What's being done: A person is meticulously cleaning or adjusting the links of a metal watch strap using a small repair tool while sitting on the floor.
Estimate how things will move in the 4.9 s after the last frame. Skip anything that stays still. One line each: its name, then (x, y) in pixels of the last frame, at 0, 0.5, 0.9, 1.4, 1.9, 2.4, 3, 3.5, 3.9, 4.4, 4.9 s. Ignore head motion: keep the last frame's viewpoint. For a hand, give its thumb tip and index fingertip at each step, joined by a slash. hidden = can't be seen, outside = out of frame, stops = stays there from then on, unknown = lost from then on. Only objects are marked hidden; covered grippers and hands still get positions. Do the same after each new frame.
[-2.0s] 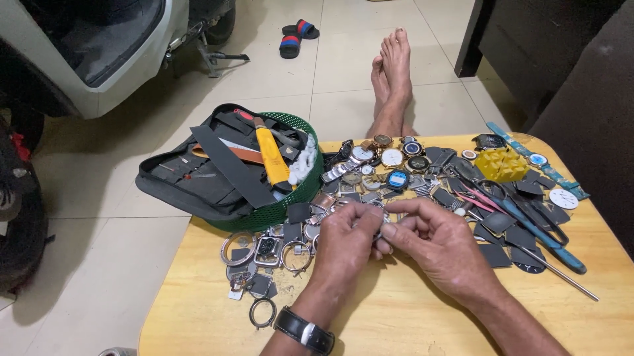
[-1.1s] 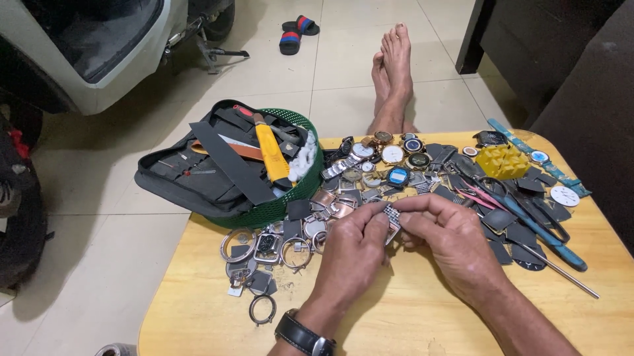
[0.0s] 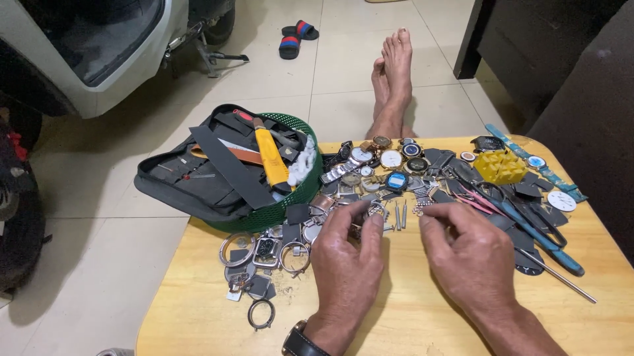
round silver watch case: hidden hidden hidden hidden (471, 230) (471, 230) (471, 230) (471, 230) (471, 230) (446, 237) (410, 234)
dark gray sandpaper piece: (497, 259) (497, 259) (497, 259) (497, 259) (497, 259) (497, 259) (495, 258) (494, 259) (489, 261) (449, 270) (422, 259)
left hand: (376, 223)/(369, 204) (386, 238)/(380, 232) (380, 233)/(375, 225) (356, 225)/(352, 214) (354, 223)/(353, 220) (338, 231)/(332, 219) (325, 261)/(318, 226) (331, 250)/(329, 251) (337, 244)/(336, 241) (330, 244)/(332, 221) (403, 234)/(412, 233)
right hand: (430, 223)/(429, 216) (413, 229)/(408, 221) (404, 228)/(413, 228) (442, 227)/(440, 222) (474, 251)/(504, 236) (485, 262)/(508, 253) (486, 267)/(515, 260) (487, 271)/(513, 249) (496, 255)/(503, 240) (448, 256)/(453, 257) (431, 246)/(421, 239)

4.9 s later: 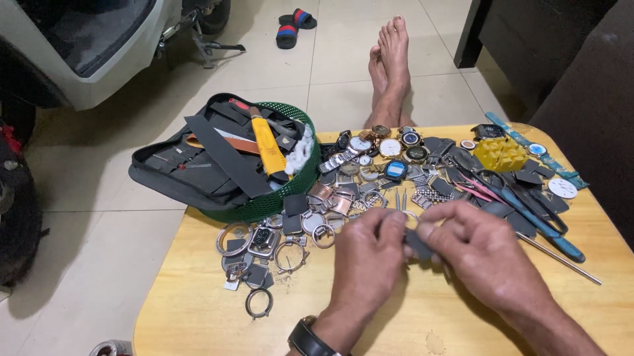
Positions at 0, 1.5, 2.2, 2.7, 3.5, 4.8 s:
dark gray sandpaper piece: (418, 245) (406, 224) (414, 211) (408, 215) (414, 208) (418, 210)
right hand: (428, 234)/(419, 228) (415, 221)/(417, 200) (418, 210)/(424, 188) (414, 214)/(416, 195) (418, 205)/(422, 191) (421, 206)/(427, 187)

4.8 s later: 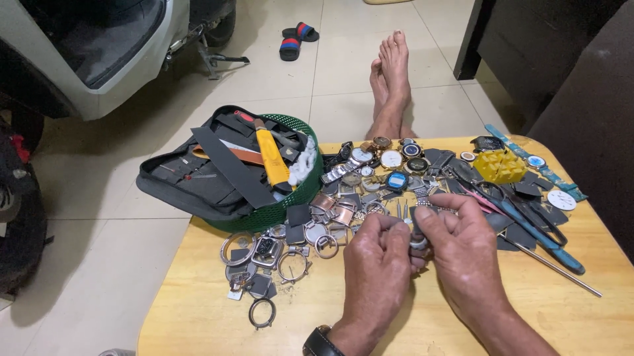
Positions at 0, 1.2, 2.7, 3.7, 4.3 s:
round silver watch case: (414, 235) (402, 230) (416, 234) hidden (417, 220)
dark gray sandpaper piece: (419, 221) (407, 234) (423, 234) (418, 223) (416, 214)
left hand: (406, 229)/(412, 231) (391, 225)/(391, 222) (412, 234)/(412, 229) (409, 236)/(409, 232) (408, 223)/(413, 223)
right hand: (422, 216)/(428, 197) (412, 232)/(412, 214) (430, 230)/(429, 216) (421, 223)/(422, 209) (420, 215)/(422, 197)

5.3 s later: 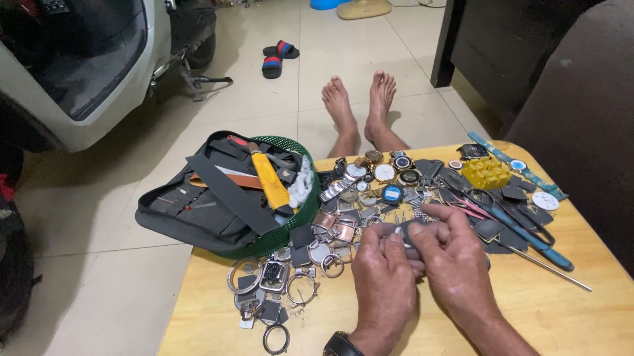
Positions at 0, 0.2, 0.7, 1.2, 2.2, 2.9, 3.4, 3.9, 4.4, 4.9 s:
round silver watch case: (404, 237) (404, 234) (412, 236) (399, 232) (395, 232) (397, 229) (390, 229) (408, 237) (401, 232) (390, 230)
dark gray sandpaper piece: (410, 233) (410, 237) (415, 223) (400, 231) (399, 226) (400, 215) (397, 227) (401, 216) (401, 219) (393, 234)
left hand: (397, 239)/(403, 229) (401, 238)/(406, 219) (401, 232)/(408, 232) (389, 232)/(397, 222) (390, 231)/(391, 219) (392, 232)/(397, 222) (382, 226)/(387, 217) (404, 234)/(411, 228) (393, 231)/(399, 227) (378, 226)/(377, 211)
right hand: (415, 234)/(424, 208) (413, 238)/(418, 211) (416, 222)/(425, 208) (406, 231)/(406, 212) (404, 223)/(407, 207) (405, 213)/(411, 199) (400, 224)/(403, 205) (409, 212)/(407, 201) (408, 214)/(409, 203) (398, 228)/(395, 212)

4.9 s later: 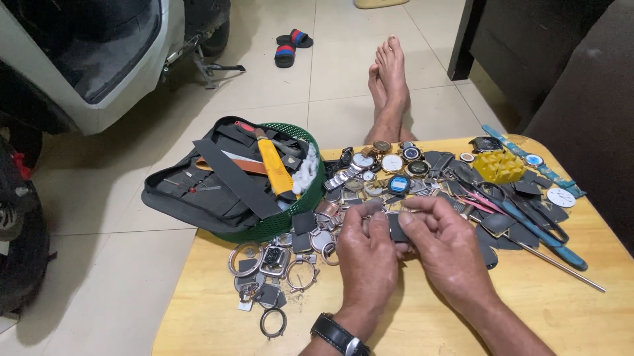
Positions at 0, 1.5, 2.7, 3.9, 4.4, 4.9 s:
dark gray sandpaper piece: (398, 227) (403, 217) (407, 219) (404, 215) stops
left hand: (383, 218)/(383, 203) (391, 220)/(390, 205) (394, 216)/(398, 211) (393, 216)/(398, 221) (390, 216)/(391, 218) (397, 219)/(401, 219)
right hand: (404, 221)/(402, 205) (408, 213)/(404, 202) (412, 211)/(408, 195) (406, 209)/(410, 193) (406, 213)/(412, 199) (413, 207)/(405, 200)

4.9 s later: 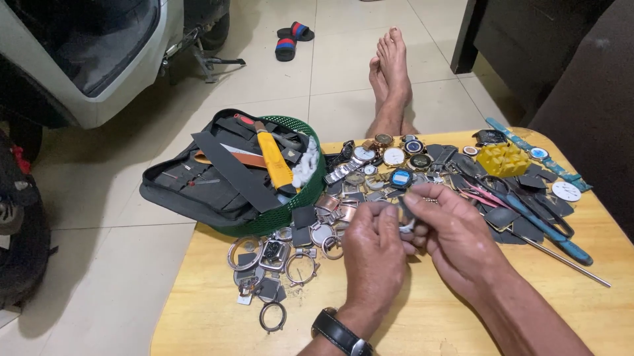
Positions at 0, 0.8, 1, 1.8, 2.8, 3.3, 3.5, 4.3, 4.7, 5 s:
dark gray sandpaper piece: (405, 209) (401, 220) (408, 204) (401, 221) (401, 213) (408, 208) (408, 212) (404, 219) (411, 215) (409, 206)
right hand: (414, 200)/(405, 194) (408, 213)/(412, 189) (414, 199)/(413, 191) (407, 210)/(402, 194) (407, 206)/(408, 186) (411, 197)/(406, 194) (413, 202)/(405, 192) (412, 211)/(410, 192) (414, 203)/(411, 195) (417, 200)/(401, 196)

